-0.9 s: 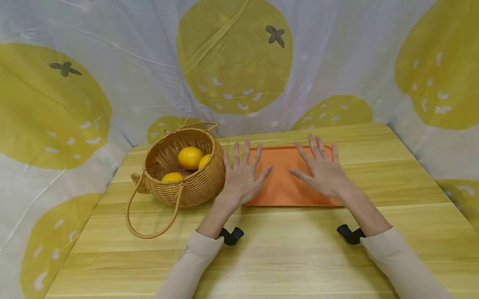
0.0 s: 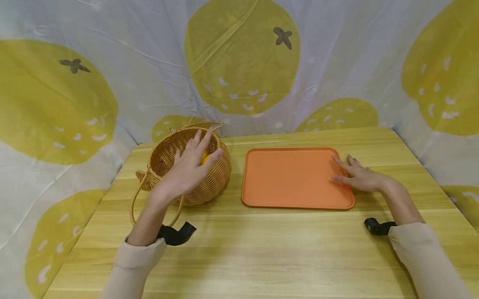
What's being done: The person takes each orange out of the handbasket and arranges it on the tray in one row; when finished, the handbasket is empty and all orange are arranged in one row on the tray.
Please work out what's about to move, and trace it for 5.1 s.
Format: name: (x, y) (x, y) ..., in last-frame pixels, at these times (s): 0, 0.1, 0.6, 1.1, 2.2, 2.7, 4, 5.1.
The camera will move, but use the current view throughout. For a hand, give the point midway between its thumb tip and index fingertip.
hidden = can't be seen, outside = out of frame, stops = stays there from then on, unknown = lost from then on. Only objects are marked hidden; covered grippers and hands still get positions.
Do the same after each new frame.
left hand: (212, 139) (204, 137) (188, 138) (189, 137) (193, 150) (195, 153) (196, 155) (190, 146)

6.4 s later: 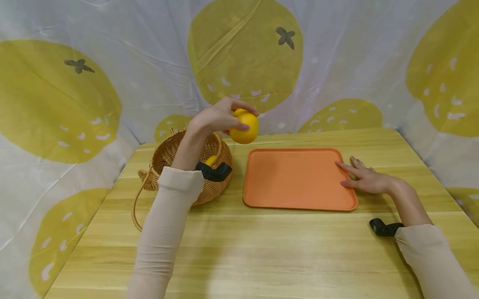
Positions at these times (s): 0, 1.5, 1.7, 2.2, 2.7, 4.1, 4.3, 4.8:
orange: (244, 127) (262, 158) (262, 157) (262, 156) (261, 156) hidden (259, 154) (258, 154)
left hand: (248, 122) (262, 150) (261, 149) (258, 148) (257, 147) unknown

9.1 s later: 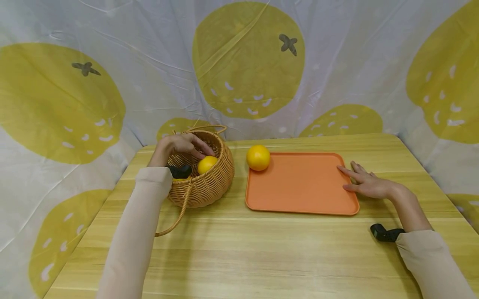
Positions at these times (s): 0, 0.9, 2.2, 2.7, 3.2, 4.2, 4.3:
orange: (207, 164) (208, 164) (205, 164) (204, 163) (204, 162) (197, 146) hidden
left hand: (204, 157) (205, 158) (203, 162) (202, 160) (203, 158) (198, 141) unknown

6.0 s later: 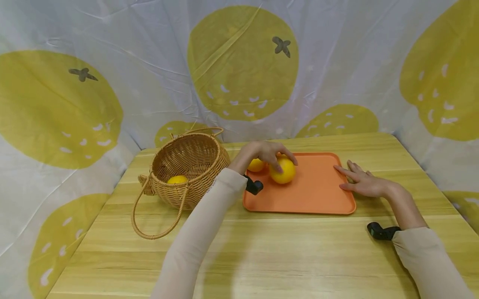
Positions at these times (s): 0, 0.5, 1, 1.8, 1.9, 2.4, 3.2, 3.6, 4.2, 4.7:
orange: (282, 170) (284, 167) (285, 166) (284, 162) (283, 160) (283, 159) (283, 159) (279, 157) stops
left hand: (285, 169) (286, 160) (287, 162) (286, 157) (285, 156) (284, 156) (284, 156) (282, 148) (234, 140) unknown

